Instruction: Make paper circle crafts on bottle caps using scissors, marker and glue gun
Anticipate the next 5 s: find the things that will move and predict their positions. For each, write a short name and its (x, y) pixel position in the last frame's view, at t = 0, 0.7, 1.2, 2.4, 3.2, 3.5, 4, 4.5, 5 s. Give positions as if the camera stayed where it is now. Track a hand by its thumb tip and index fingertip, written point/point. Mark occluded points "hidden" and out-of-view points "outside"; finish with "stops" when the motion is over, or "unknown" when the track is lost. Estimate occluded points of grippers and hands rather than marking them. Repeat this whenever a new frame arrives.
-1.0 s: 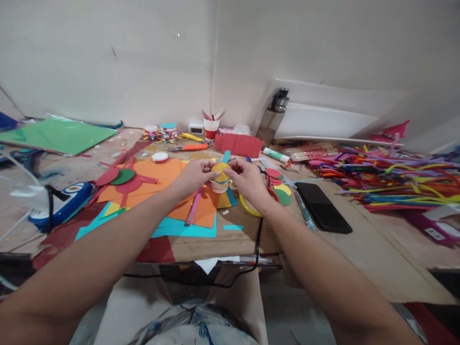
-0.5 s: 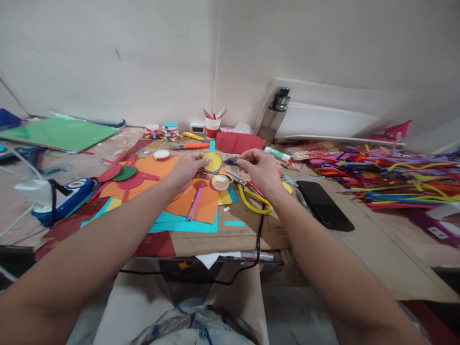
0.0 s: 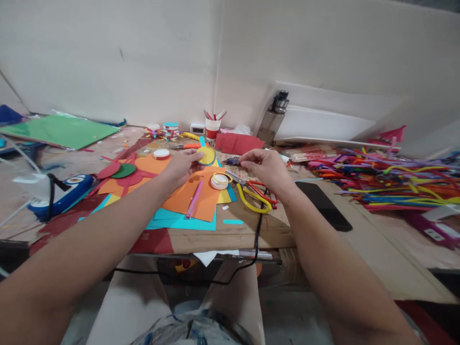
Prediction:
small blue paper strip: (233, 221) (233, 221) (227, 215) (224, 174) (215, 168) (210, 163) (210, 163) (215, 167) (222, 187)
left hand: (206, 153)/(204, 153) (209, 155)/(206, 153) (211, 155)/(207, 153) (213, 156)/(208, 155) (216, 157)/(210, 153) (209, 154)/(203, 149) (208, 155)/(203, 151) (217, 159)/(210, 153) (215, 154)/(210, 156)
right hand: (239, 164)/(237, 165) (235, 214)/(236, 218) (238, 214)/(236, 218) (226, 179)/(231, 181) (223, 171)/(224, 169) (232, 183)/(227, 181) (237, 165)/(231, 167) (224, 169)/(224, 174) (224, 193)/(232, 199)

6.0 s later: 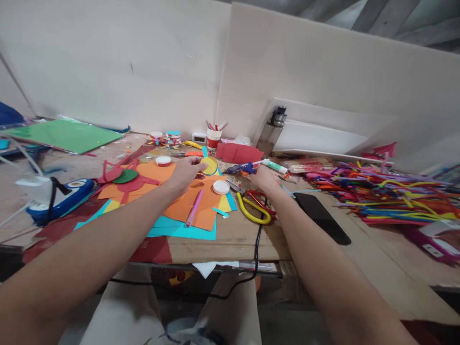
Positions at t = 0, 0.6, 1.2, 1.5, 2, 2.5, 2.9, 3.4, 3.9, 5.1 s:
yellow paper circle with blue tab: (209, 166) (206, 164) (203, 161) (204, 162) (205, 162) (205, 162) (205, 162) (203, 159) (207, 162) (217, 166)
small blue paper strip: (221, 212) (221, 212) (221, 212) (221, 212) (221, 212) (221, 212) (221, 212) (221, 212) (221, 212) (223, 173)
blue hot glue gun: (246, 169) (263, 151) (239, 161) (238, 162) (238, 161) (237, 162) (238, 161) (243, 159) (245, 169) hidden
right hand: (251, 175)/(251, 173) (255, 165)/(260, 160) (239, 174)/(238, 160) (239, 175)/(237, 162) (238, 175)/(238, 161) (239, 174)/(238, 161) (239, 174)/(238, 162) (242, 171)/(243, 157) (246, 172)/(247, 172) (223, 176)/(233, 174)

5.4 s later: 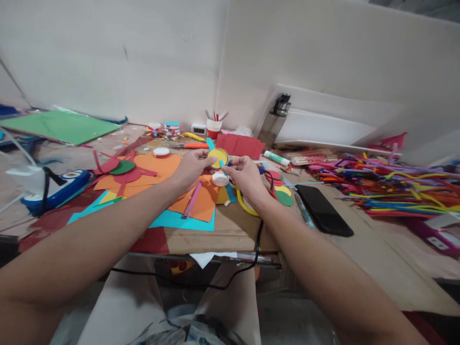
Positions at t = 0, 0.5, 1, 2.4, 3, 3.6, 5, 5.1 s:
right hand: (221, 167)/(233, 164) (221, 168)/(232, 163) (220, 168)/(230, 163) (218, 168)/(230, 161) (220, 165)/(224, 173) (220, 169)/(223, 174) (223, 166)/(229, 162) (227, 161)/(233, 160)

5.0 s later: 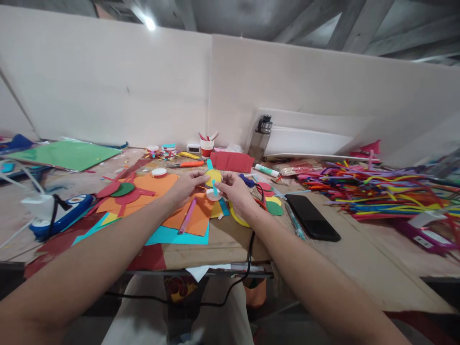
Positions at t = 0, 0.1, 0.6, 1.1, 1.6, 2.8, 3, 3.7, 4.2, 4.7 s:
yellow paper circle with blue tab: (213, 177) (214, 175) (205, 174) (214, 181) (213, 182) (220, 175) (220, 187) (208, 211) stops
small blue paper strip: (215, 188) (220, 183) (210, 182) (217, 192) (212, 194) (214, 182) (220, 197) (213, 221) stops
bottle cap with turquoise paper: hidden hidden hidden hidden hidden (205, 177) (199, 172) (201, 170) (202, 171) (197, 170)
blue hot glue gun: (247, 181) (247, 181) (247, 181) (247, 181) (247, 181) hidden hidden hidden (249, 155) (238, 159)
left hand: (214, 177)/(211, 178) (211, 176)/(208, 176) (203, 172)/(197, 174) (216, 180)/(213, 180) (218, 182)/(218, 181) (205, 163)/(212, 170) (195, 160)/(204, 167) (195, 156)/(204, 165) (196, 158)/(203, 165) (191, 155)/(199, 165)
right hand: (214, 182)/(220, 177) (216, 177)/(223, 175) (217, 177)/(223, 178) (220, 184)/(223, 180) (214, 182)/(218, 176) (223, 175)/(230, 174) (221, 183)/(227, 180) unknown

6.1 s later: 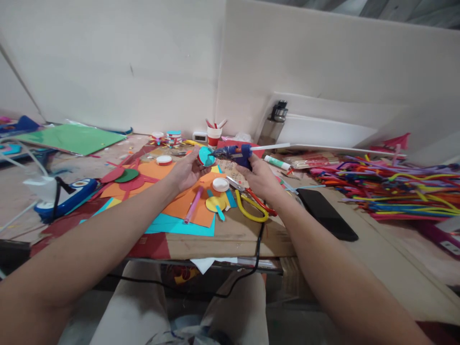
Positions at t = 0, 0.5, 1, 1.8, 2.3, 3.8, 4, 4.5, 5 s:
yellow paper circle with blue tab: (215, 203) (215, 203) (215, 203) (215, 203) (215, 203) (215, 203) (215, 203) (215, 202) (225, 166)
small blue paper strip: (220, 213) (220, 213) (220, 213) (220, 213) (220, 213) (220, 213) (220, 213) (219, 214) (223, 178)
bottle cap with turquoise paper: (206, 156) (206, 155) (208, 158) (210, 160) (206, 156) (204, 156) (203, 156) (203, 156) (213, 163)
blue hot glue gun: (239, 153) (238, 155) (237, 155) (239, 154) (238, 157) (254, 165) (271, 177) stops
left hand: (199, 141)/(207, 153) (199, 142)/(206, 152) (201, 142)/(207, 152) (203, 144)/(213, 154) (199, 141)/(207, 150) (193, 139)/(207, 151) (193, 139)/(206, 151) (195, 139)/(207, 151) (210, 149)/(218, 158)
right hand: (233, 165)/(233, 156) (233, 166)/(231, 158) (232, 167)/(230, 155) (233, 165)/(232, 157) (231, 168)/(230, 159) (255, 169)/(261, 168) (241, 170)/(243, 167) (221, 207)/(223, 199) (229, 164)/(235, 164)

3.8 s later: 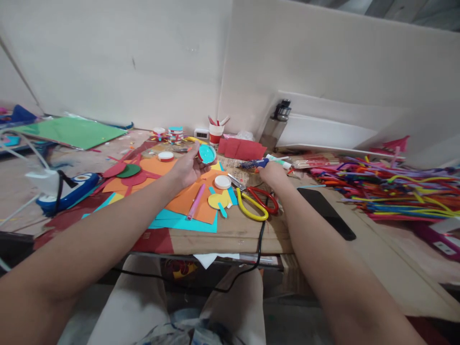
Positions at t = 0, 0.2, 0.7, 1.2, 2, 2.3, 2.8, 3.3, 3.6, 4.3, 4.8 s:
yellow paper circle with blue tab: (218, 200) (218, 200) (218, 199) (229, 164) (226, 165) (225, 166) (226, 165) (224, 166) (225, 168) (211, 161) (207, 157)
small blue paper strip: (222, 210) (222, 210) (221, 211) (226, 176) (226, 176) (225, 175) (226, 174) (223, 177) (224, 179) (211, 172) (208, 168)
bottle cap with turquoise paper: (207, 153) (206, 153) (206, 153) (216, 160) hidden hidden hidden hidden hidden hidden hidden
blue hot glue gun: (258, 164) (277, 176) stops
white bottle cap: (223, 181) (223, 181) (223, 181) (223, 181) (223, 181) (223, 181) (223, 181) (223, 181) (223, 181) (223, 182) (229, 169)
left hand: (197, 136)/(210, 148) (196, 136)/(209, 148) (199, 136)/(210, 149) (213, 146)/(221, 156) (222, 155)/(227, 160) (221, 154)/(226, 159) (223, 154)/(227, 159) (230, 166)/(230, 161) (232, 167)/(229, 166) (216, 160)/(214, 159) (210, 160)/(211, 155)
right hand: (257, 167)/(262, 166) (243, 168)/(245, 165) (223, 204)/(225, 196) (232, 162)/(238, 162) (233, 162)/(236, 164) (233, 162)/(235, 163) (233, 162)/(236, 164) (231, 163)/(232, 160) (228, 165)/(231, 167) (224, 175)/(226, 177) (224, 171)/(228, 162)

